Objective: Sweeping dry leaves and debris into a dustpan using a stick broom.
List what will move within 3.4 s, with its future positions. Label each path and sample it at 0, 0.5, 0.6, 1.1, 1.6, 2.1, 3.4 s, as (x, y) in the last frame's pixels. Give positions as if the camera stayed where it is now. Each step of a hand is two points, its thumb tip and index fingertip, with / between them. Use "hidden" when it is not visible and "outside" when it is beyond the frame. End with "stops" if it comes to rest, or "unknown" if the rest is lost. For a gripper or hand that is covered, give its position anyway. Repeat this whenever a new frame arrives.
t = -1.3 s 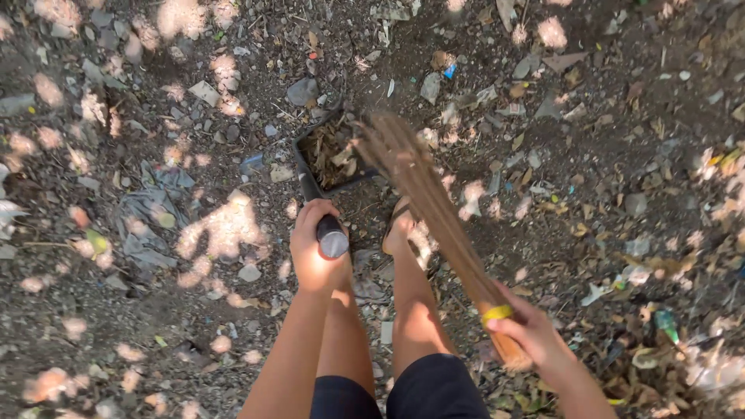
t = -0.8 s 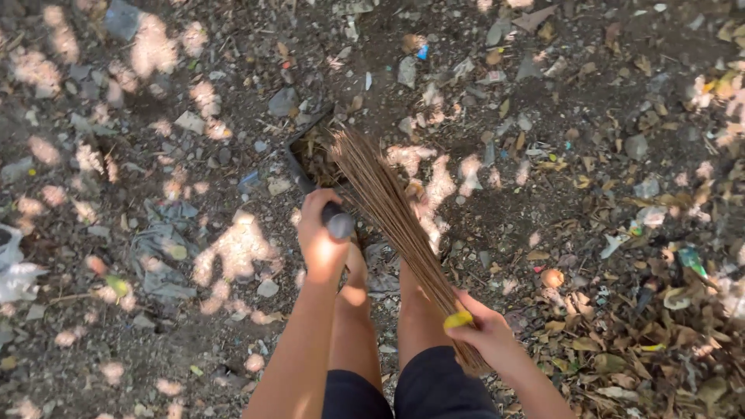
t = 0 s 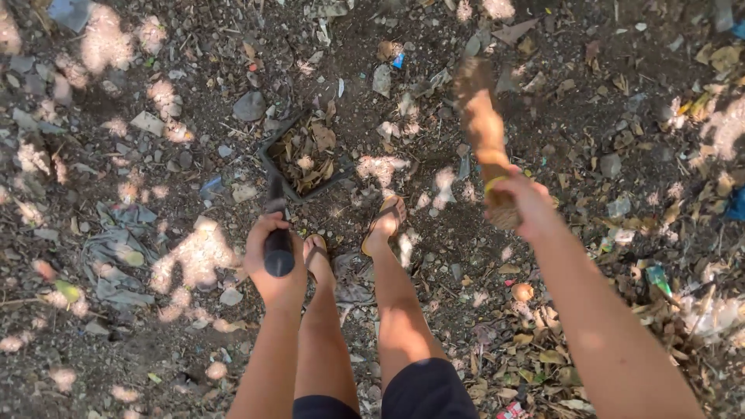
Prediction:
stick broom with yellow band: (487, 140) (472, 94) (436, 92) (423, 220) (356, 254) (482, 367) outside
black long-handled dustpan: (303, 159) (289, 150) (288, 154) (275, 168) (263, 185) (382, 245) outside
small blue plastic scrap: (398, 61) (398, 61) (398, 61) (363, 107) (373, 143) (384, 181) outside
bunch of dry leaves and debris: (305, 156) (305, 156) (305, 156) (305, 156) (291, 155) (348, 156) (606, 384)
left hand: (289, 235)/(286, 229) (310, 226)/(301, 222) (311, 223)/(303, 217) (303, 239)/(297, 233) (298, 246)/(296, 232) (290, 333)/(289, 328) outside
right hand: (501, 188)/(504, 173) (495, 161)/(501, 132) (455, 166)/(459, 135) (486, 314)/(484, 266) (390, 326)/(397, 283) outside outside

